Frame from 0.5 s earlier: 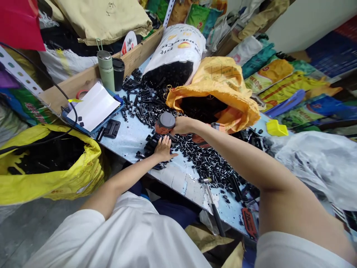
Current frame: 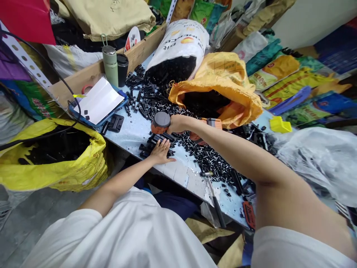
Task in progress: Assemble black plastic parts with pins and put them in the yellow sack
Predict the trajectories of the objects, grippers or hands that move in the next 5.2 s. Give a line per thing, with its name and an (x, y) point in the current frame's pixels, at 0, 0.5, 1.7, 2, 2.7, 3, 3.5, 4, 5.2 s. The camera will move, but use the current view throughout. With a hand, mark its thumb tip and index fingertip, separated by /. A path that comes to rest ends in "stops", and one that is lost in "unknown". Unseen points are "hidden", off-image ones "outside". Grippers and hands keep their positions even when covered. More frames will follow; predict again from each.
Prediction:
orange cordless drill: (180, 128) (179, 140) (208, 136) (216, 135) (210, 141) (207, 143) (207, 155) (204, 162) (272, 209)
bunch of assembled black plastic parts: (153, 147) (152, 152) (163, 145) (164, 145) (162, 141) (161, 141) (160, 144) (165, 142) (170, 145)
left hand: (175, 160)/(171, 144) (176, 161)/(172, 145) (174, 140)/(174, 132) (172, 139)/(174, 132) (172, 154)/(168, 143) (171, 160)/(167, 143) (163, 163)/(166, 148) (163, 164)/(167, 151) (168, 132)/(165, 131)
right hand: (170, 135)/(172, 134) (169, 147)/(170, 145) unknown

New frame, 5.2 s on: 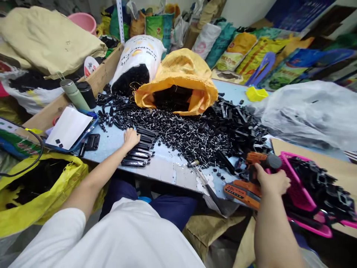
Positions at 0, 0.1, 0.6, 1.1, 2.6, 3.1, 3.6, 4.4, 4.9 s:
orange cordless drill: (255, 179) (257, 180) (261, 186) stops
bunch of assembled black plastic parts: (141, 147) (140, 148) (137, 147) (134, 151) (29, 196) (15, 198) (15, 198) hidden hidden
yellow woven sack: (45, 190) (45, 190) (45, 190) (45, 190) (63, 190) (67, 185) (59, 190) stops
left hand: (140, 137)/(137, 136) (140, 135)/(137, 133) (130, 137)/(125, 134) (131, 170)/(133, 175) (24, 182)/(20, 185) (20, 211)/(25, 212) outside (110, 111)/(101, 111) (113, 92)/(107, 92)
right hand: (253, 164)/(274, 166) (257, 163)/(282, 164) (155, 136)/(153, 132) (139, 143)/(140, 134) (81, 195)/(72, 196) (75, 186)/(72, 187) (82, 188)/(76, 176) (158, 172)/(157, 171) unknown

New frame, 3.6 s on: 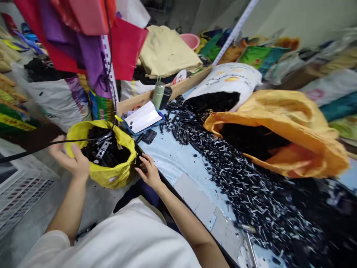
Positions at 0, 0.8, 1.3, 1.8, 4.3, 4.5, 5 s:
left hand: (87, 149)/(77, 142) (179, 116)/(170, 113) (188, 101)/(183, 98) (189, 117)/(187, 116) (246, 159)/(251, 143) (241, 169)/(247, 150) (177, 160)/(173, 155)
right hand: (139, 169)/(140, 157) (202, 204)/(200, 201) unknown

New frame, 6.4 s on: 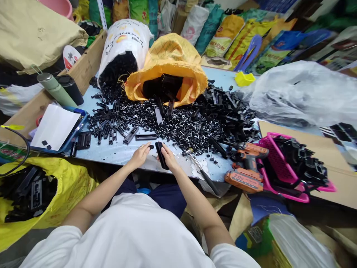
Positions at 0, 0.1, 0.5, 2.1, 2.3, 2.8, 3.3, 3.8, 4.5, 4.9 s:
black plastic housing: (162, 155) (162, 155) (158, 154) (157, 146) (154, 163) (153, 156) (148, 154) stops
black plastic lever strip: hidden hidden hidden hidden hidden (225, 136) (193, 145) (163, 165) (161, 160) (162, 160)
left hand: (149, 149)/(153, 143) (150, 149)/(152, 143) (149, 150)/(151, 143) (153, 147)/(157, 139) (150, 155)/(156, 146) (148, 154)/(154, 150) (158, 158)/(160, 153) (159, 157)/(160, 155) (159, 164)/(159, 152) (160, 164)/(158, 155)
right hand: (161, 148)/(159, 142) (160, 151)/(158, 143) (157, 147)/(155, 140) (154, 150)/(156, 138) (176, 142)/(176, 137) (226, 133)/(231, 133) (192, 153)/(192, 148) (167, 168)/(169, 165) (167, 162)/(168, 161) (168, 162)/(169, 160)

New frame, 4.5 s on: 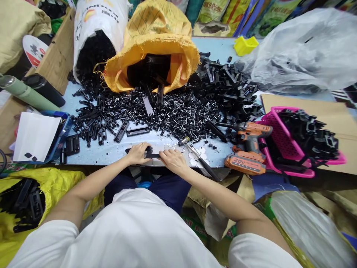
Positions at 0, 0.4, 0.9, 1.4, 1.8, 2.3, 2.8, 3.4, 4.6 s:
black plastic housing: (139, 151) (139, 151) (147, 154) (143, 153) (144, 154) (139, 157) (139, 157) (152, 173) (135, 130)
black plastic housing: (138, 131) (138, 131) (138, 131) (138, 131) (138, 131) (138, 131) (138, 131) (138, 131) (148, 144)
black plastic lever strip: (155, 156) (156, 154) (163, 156) (166, 156) (168, 154) (168, 157) (168, 157) (166, 173) hidden
left hand: (152, 160)/(151, 147) (154, 160)/(151, 151) (157, 137)/(158, 136) (131, 150)/(131, 151) (133, 152)/(134, 154) (142, 162)/(138, 165) (143, 161)/(141, 159) (150, 168)/(144, 170) (101, 144)/(96, 143)
right hand: (160, 157)/(162, 156) (161, 157)/(163, 154) (163, 140)/(163, 139) (158, 152)/(156, 151) (158, 155)/(154, 152) (136, 160)/(130, 152) (143, 162)/(140, 152) (172, 176)/(175, 174) (150, 150)/(144, 148)

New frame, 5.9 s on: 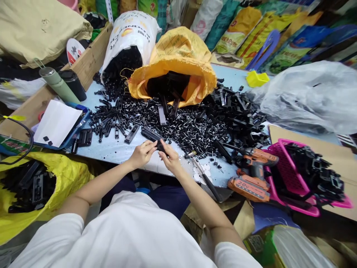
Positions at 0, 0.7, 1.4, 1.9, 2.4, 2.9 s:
black plastic housing: (162, 147) (161, 144) (159, 147) (159, 148) (154, 153) (154, 155)
left hand: (155, 148)/(160, 141) (153, 144)/(158, 138) (155, 141)/(160, 137) (155, 141)/(160, 137) (145, 151)/(144, 144) (151, 157)/(156, 153)
right hand: (160, 151)/(160, 138) (157, 149)/(160, 135) (160, 149)/(166, 134) (158, 150)/(164, 137) (188, 138)/(191, 132) (217, 113)/(218, 115)

